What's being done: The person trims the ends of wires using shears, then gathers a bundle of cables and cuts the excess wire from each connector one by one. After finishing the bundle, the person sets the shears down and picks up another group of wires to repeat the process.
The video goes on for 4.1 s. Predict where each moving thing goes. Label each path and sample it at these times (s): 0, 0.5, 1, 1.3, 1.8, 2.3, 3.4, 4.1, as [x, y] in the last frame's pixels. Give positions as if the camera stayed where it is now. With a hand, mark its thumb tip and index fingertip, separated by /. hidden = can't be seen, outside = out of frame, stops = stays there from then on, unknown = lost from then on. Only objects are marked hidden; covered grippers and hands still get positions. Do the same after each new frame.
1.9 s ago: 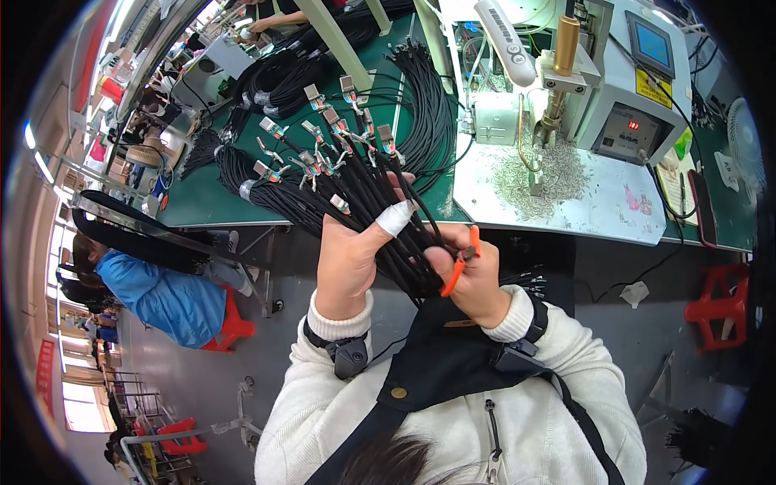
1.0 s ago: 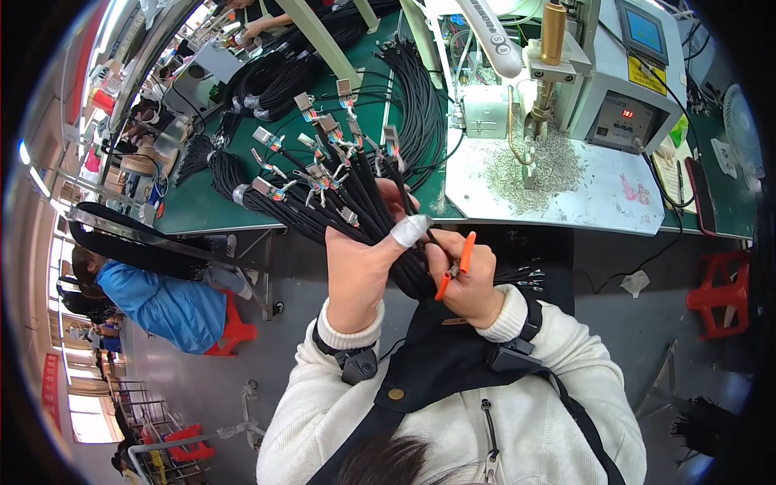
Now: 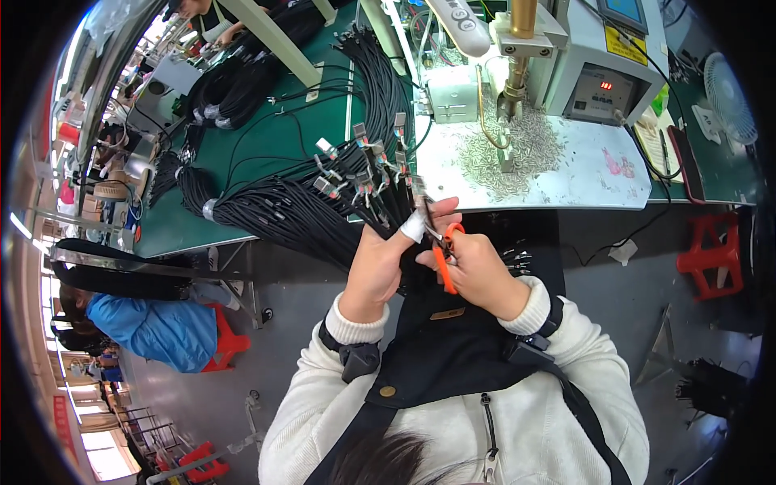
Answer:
bundle of black cables with metal connectors: [388, 209] [394, 217] [435, 228] [453, 228] [469, 230] [473, 235] [469, 230] [499, 247]
orange-handled shears: [444, 249] [443, 258] [499, 297] [500, 285] [533, 279] [578, 246] [540, 237] [548, 230]
left hand: [423, 210]/[430, 195] [425, 222]/[434, 205] [465, 233]/[472, 222] [476, 247]/[483, 236] [485, 245]/[487, 241] [497, 248]/[502, 238] [494, 239]/[498, 231] [507, 251]/[500, 239]
right hand: [426, 260]/[433, 239] [421, 265]/[430, 264] [480, 253]/[473, 246] [489, 252]/[482, 242] [513, 245]/[518, 226] [525, 257]/[531, 184] [508, 225]/[500, 211] [527, 226]/[529, 240]

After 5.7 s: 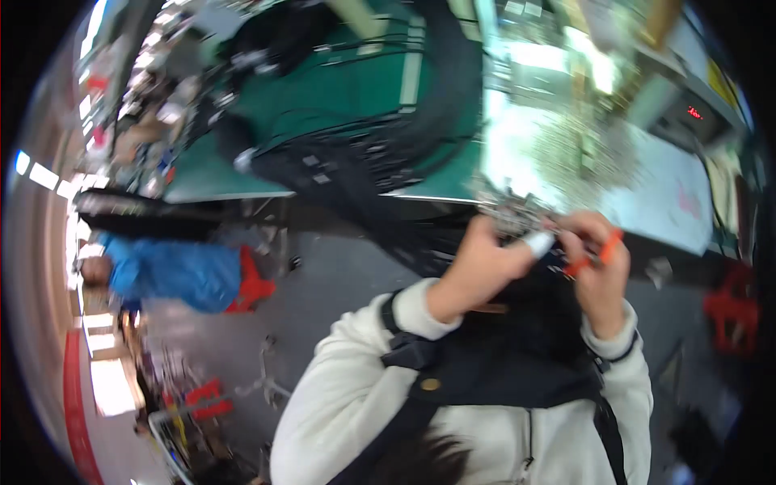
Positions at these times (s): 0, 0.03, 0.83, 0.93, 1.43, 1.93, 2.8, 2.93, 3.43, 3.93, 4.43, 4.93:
bundle of black cables with metal connectors: [512, 223] [510, 222] [509, 217] [506, 221] [514, 235] [552, 237] [535, 225] [540, 225] [546, 231] [546, 226] [558, 238] [558, 240]
orange-handled shears: [594, 255] [591, 253] [579, 241] [580, 250] [593, 244] [601, 244] [613, 272] [614, 275] [604, 285] [613, 278] stops
left hand: [545, 244]/[550, 230] [537, 244]/[543, 229] [540, 227]/[536, 205] [537, 241]/[533, 219] [550, 242]/[548, 226] [569, 250]/[567, 230] [567, 240]/[563, 238] [569, 240]/[566, 238] [574, 250]/[569, 241] [570, 249]/[571, 234] [566, 262]/[563, 248] [567, 260]/[562, 248]
right hand: [571, 237]/[572, 230] [566, 235]/[567, 229] [561, 233]/[567, 220] [559, 229]/[565, 215] [570, 219]/[560, 239] [586, 227]/[573, 242] [584, 236]/[584, 224] [588, 238]/[587, 229] [587, 244]/[591, 235] [592, 253]/[591, 241] [587, 257]/[589, 241] [592, 252]/[590, 241]

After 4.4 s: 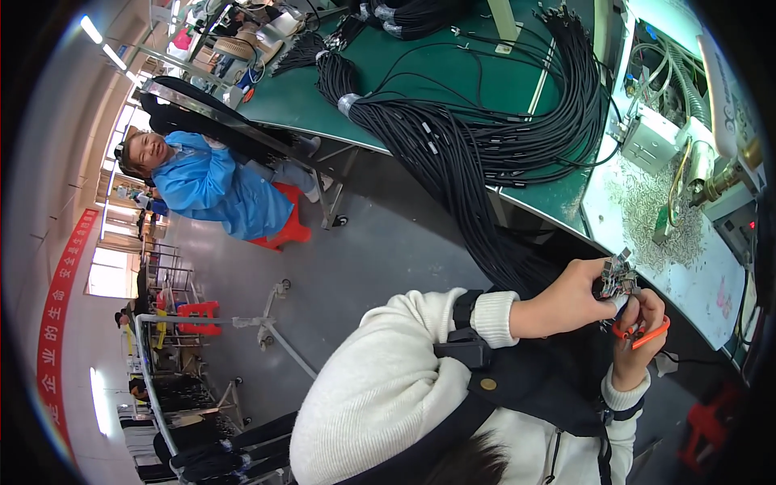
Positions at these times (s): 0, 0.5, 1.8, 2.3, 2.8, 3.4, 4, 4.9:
bundle of black cables with metal connectors: [614, 281] [612, 283] [592, 264] [582, 245] [591, 247] [591, 244] [609, 208] [634, 178]
orange-handled shears: [639, 333] [642, 331] [647, 312] [635, 316] [631, 315] [609, 297] [634, 301] [677, 221]
left hand: [616, 304]/[617, 291] [617, 303]/[616, 291] [613, 285]/[614, 275] [607, 270]/[607, 260] [606, 270]/[606, 255] [610, 272]/[613, 259] [621, 233]/[623, 226] [654, 201]/[645, 198]
right hand: [629, 307]/[636, 294] [634, 305]/[636, 295] [636, 281]/[632, 280] [621, 289]/[626, 283] [621, 284]/[633, 276] [592, 300]/[611, 297] [625, 282]/[621, 291] [669, 215]/[661, 224]

